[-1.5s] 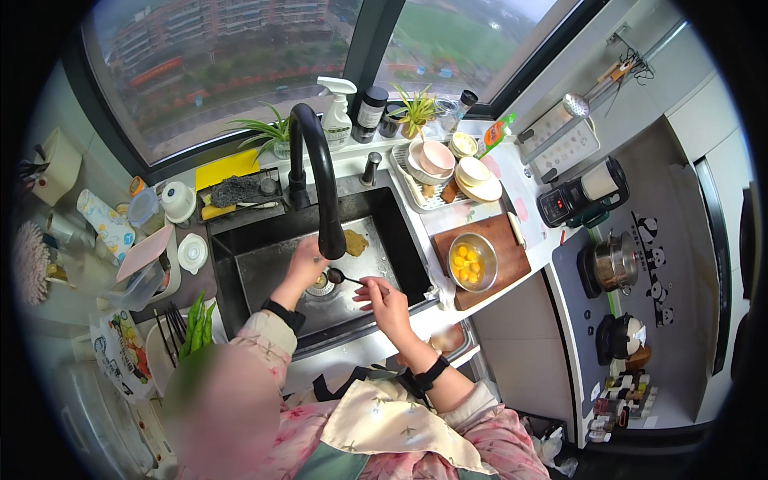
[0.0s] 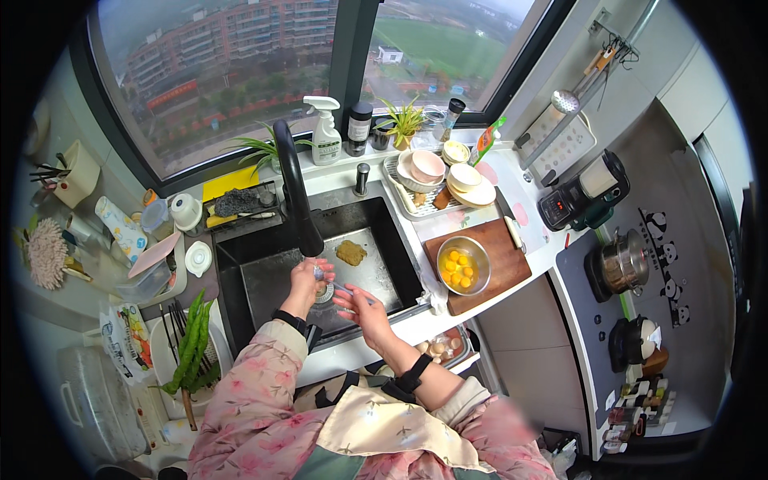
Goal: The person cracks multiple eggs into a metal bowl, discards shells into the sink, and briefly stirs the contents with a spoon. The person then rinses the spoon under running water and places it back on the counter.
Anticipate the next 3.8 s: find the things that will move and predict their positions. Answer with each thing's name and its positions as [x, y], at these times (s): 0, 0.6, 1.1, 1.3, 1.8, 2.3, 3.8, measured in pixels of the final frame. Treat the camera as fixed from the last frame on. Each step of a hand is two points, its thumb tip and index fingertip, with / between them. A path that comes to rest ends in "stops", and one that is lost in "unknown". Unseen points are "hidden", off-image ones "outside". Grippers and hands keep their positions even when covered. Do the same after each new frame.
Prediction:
small metal spoon: [334, 283] [321, 270] [325, 281] [322, 280] [316, 277] [309, 274] [279, 265]
left hand: [309, 254]/[324, 259] [311, 253]/[319, 256] [321, 260]/[325, 258] [313, 259]/[314, 251] [317, 255]/[321, 250] [312, 284]/[311, 270] [271, 275]/[272, 273]
right hand: [356, 289]/[344, 283] [352, 290]/[343, 280] [324, 289]/[325, 292] [307, 267]/[309, 267] [311, 268]/[313, 268] [304, 270]/[303, 274] [318, 226]/[321, 213]

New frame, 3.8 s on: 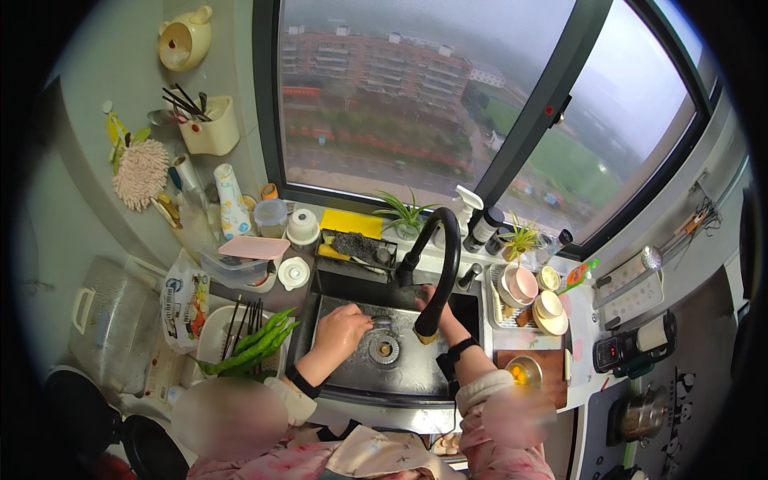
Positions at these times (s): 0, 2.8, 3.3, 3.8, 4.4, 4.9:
small metal spoon: [377, 322] [390, 366] hidden hidden outside outside
metal bowl of cracked eggs: [522, 374] [522, 374] [522, 374] [522, 374] [522, 374] [502, 363]
right hand: [414, 298]/[420, 288] [392, 374]/[396, 366] [404, 382]/[410, 368] [438, 443]/[449, 427] outside outside

